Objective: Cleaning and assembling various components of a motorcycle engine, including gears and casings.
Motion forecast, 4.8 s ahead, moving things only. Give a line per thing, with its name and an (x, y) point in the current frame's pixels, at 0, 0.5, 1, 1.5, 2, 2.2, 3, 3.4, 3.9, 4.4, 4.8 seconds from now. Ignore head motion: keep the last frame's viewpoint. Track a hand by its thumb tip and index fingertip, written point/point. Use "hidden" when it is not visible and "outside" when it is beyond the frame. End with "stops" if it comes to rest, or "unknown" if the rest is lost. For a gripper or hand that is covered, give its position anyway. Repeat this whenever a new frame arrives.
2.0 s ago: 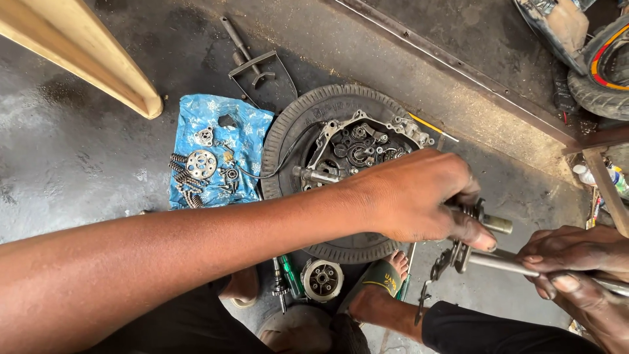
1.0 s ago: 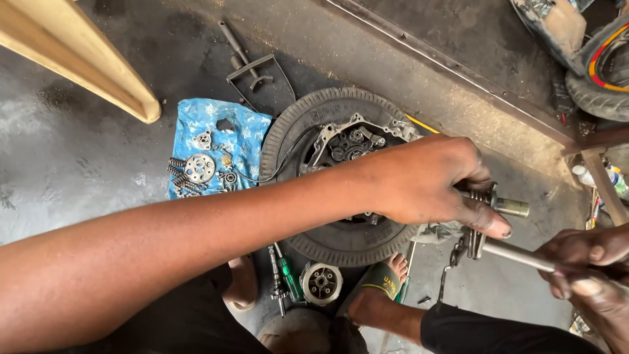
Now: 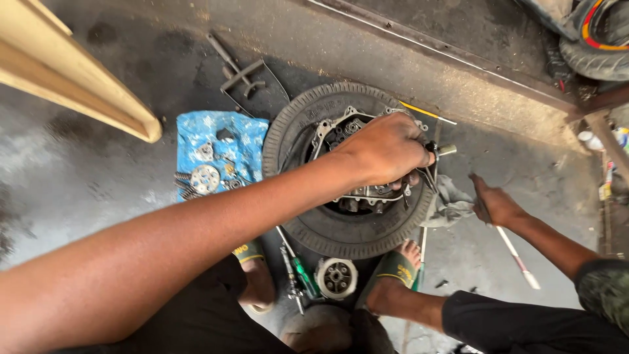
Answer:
gear shift shaft with lever arm: (429, 157) (432, 154) (427, 171) (465, 133) (499, 136) (564, 138) (465, 205) (455, 183) (489, 173) (566, 152) (506, 85)
T-handle socket wrench: (506, 241) (493, 237) stops
grey cleaning rag: (448, 203) (448, 203) (448, 203) (448, 203) (448, 203) (448, 203) (448, 203) (448, 203) (443, 197) (498, 145) (401, 40)
small metal return spring: (430, 169) (425, 168) (417, 180) (412, 146) (432, 159) hidden hidden hidden hidden hidden hidden
left hand: (431, 158)/(417, 170) (427, 159)/(423, 165) (418, 175)/(414, 178) (416, 164)/(412, 154) (425, 165)/(428, 137) (439, 189)/(431, 172) (374, 179)/(384, 170) (400, 172)/(421, 169) (436, 201)/(441, 194) (495, 153)/(516, 88) (419, 48)/(403, 65)
right hand: (473, 208)/(469, 174) (457, 164)/(443, 122) (467, 173)/(461, 126) (502, 126)/(489, 106) (543, 135)/(549, 104) (554, 141)/(573, 111) (477, 227)/(468, 208) (461, 217)/(455, 178) (453, 207)/(446, 194) (531, 173)/(531, 119) (521, 84)/(539, 47)

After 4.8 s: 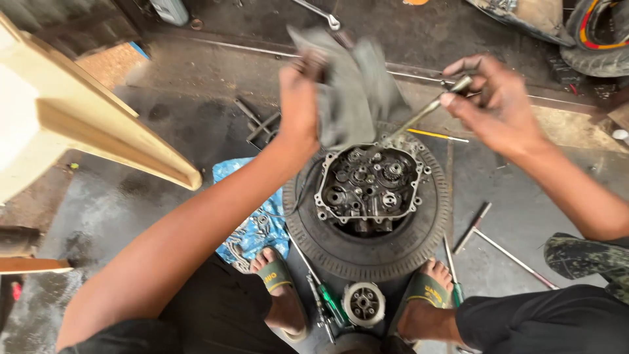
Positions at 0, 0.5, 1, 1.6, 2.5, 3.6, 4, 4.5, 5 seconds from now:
gear shift shaft with lever arm: (432, 106) (410, 104) (381, 122) (370, 142) (377, 126) (408, 113) (422, 97) (464, 137) (423, 107)
grey cleaning rag: (349, 88) (384, 159) (362, 165) (342, 171) (351, 150) (389, 150) (358, 142) (340, 193) (353, 132)
left hand: (363, 92)/(357, 106) (396, 122)/(390, 100) (379, 136)/(375, 120) (366, 144)/(365, 136) (372, 133)/(376, 117) (380, 124)/(385, 107) (358, 124)/(348, 104) (360, 151)/(353, 142) (347, 117)/(338, 105)
right hand: (443, 103)/(448, 74) (407, 109)/(420, 85) (396, 151)/(396, 100) (401, 177)/(367, 176) (406, 163)/(389, 162) (408, 138)/(413, 113) (459, 110)/(454, 103) (522, 153)/(493, 145) (473, 109)/(449, 136)

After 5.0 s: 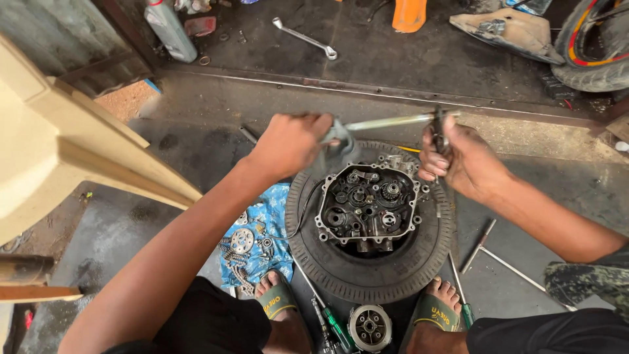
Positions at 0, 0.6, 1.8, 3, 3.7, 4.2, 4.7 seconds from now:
gear shift shaft with lever arm: (403, 121) (404, 171) (386, 172) (396, 161) (390, 165) (363, 173) (358, 166)
grey cleaning rag: (334, 149) (313, 183) (386, 144) (376, 134) (368, 161) (341, 123) (358, 124)
left hand: (332, 136)/(323, 126) (326, 138)/(317, 154) (369, 155)/(368, 135) (373, 123)/(373, 119) (343, 172)/(364, 147) (369, 124)/(351, 117) (370, 152)/(349, 130)
right hand: (448, 118)/(430, 146) (423, 189)/(419, 169) (399, 178)/(393, 184) (407, 157)/(401, 165) (381, 174)/(386, 172) (383, 138)/(361, 148) (357, 179)/(355, 185)

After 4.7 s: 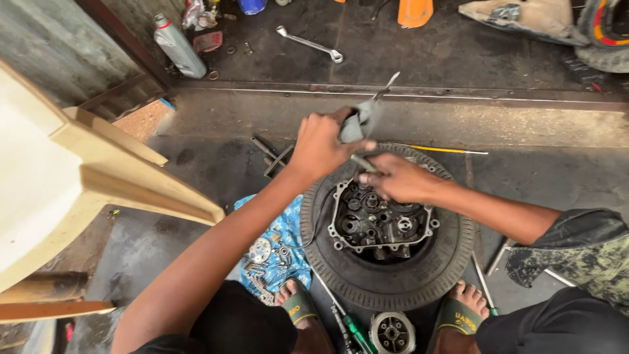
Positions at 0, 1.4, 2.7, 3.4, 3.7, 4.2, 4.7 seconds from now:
gear shift shaft with lever arm: (364, 162) (367, 177) (435, 150) (416, 158) (419, 158) (436, 146) (434, 126)
grey cleaning rag: (360, 120) (285, 117) (312, 150) (359, 217) (353, 210) (339, 178) (391, 144)
left hand: (374, 148)/(351, 126) (245, 73)/(271, 84) (333, 151)/(318, 142) (382, 211)/(375, 195) (370, 199)/(377, 195) (343, 160)/(347, 152) (389, 175)/(380, 141)
right hand: (363, 176)/(362, 182) (379, 200)/(374, 196) (439, 115)/(440, 133) (426, 127)/(423, 144) (428, 134)/(434, 153) (449, 118)/(438, 132) (448, 104)/(440, 128)

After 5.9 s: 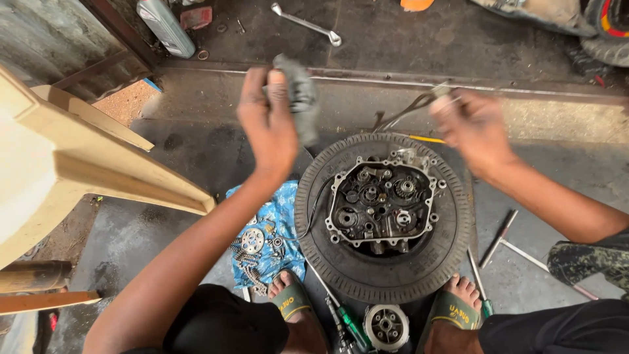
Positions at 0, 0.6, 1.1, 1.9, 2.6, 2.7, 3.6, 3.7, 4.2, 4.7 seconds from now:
gear shift shaft with lever arm: (428, 100) (400, 143) (420, 107) (348, 87) (388, 159) (392, 169) (421, 158) (425, 164) (389, 119) (356, 117)
grey cleaning rag: (298, 98) (381, 166) (305, 93) (372, 169) (424, 117) (424, 121) (392, 200) (390, 205) (377, 173) (380, 183)
left hand: (286, 76)/(292, 83) (387, 112)/(394, 122) (257, 54)/(279, 73) (372, 80)/(368, 108) (387, 120)/(397, 139) (388, 129)/(394, 143) (408, 163)/(405, 157) (415, 177)/(411, 164) (392, 135)/(381, 145) (379, 118)/(374, 132)
right hand: (445, 97)/(437, 105) (389, 181)/(390, 168) (426, 82)/(413, 83) (364, 168)/(364, 158) (399, 138)/(419, 103) (401, 136)/(415, 110) (373, 182)/(370, 168) (373, 183)/(372, 171) (382, 189)/(380, 177) (382, 191)/(371, 181)

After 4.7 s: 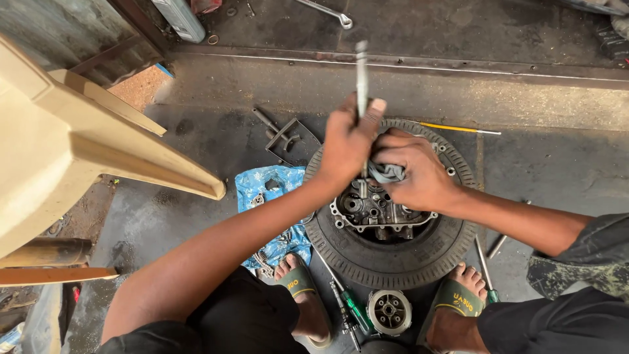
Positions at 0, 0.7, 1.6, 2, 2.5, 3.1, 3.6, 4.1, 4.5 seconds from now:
gear shift shaft with lever arm: (362, 103) (370, 76) (342, 84) (339, 78) (321, 61) (358, 95) (354, 104) (349, 110) (370, 114)
grey cleaning rag: (386, 172) (399, 146) (392, 146) (387, 158) (376, 222) (403, 181) (385, 168) (412, 105) (373, 173)
left hand: (386, 105)/(380, 119) (375, 80)/(387, 71) (344, 56)/(356, 74) (352, 51)/(357, 89) (331, 46)/(344, 82) (350, 55)/(358, 99) (346, 61)/(363, 84) (337, 71)/(355, 112) (363, 81)/(377, 120)
right hand: (388, 180)/(376, 170) (391, 147)/(385, 135) (365, 164)/(378, 138) (376, 163)/(374, 155) (379, 217)/(362, 214) (379, 181)/(376, 161) (368, 174)/(375, 162) (393, 117)/(416, 91) (396, 182)/(372, 143)

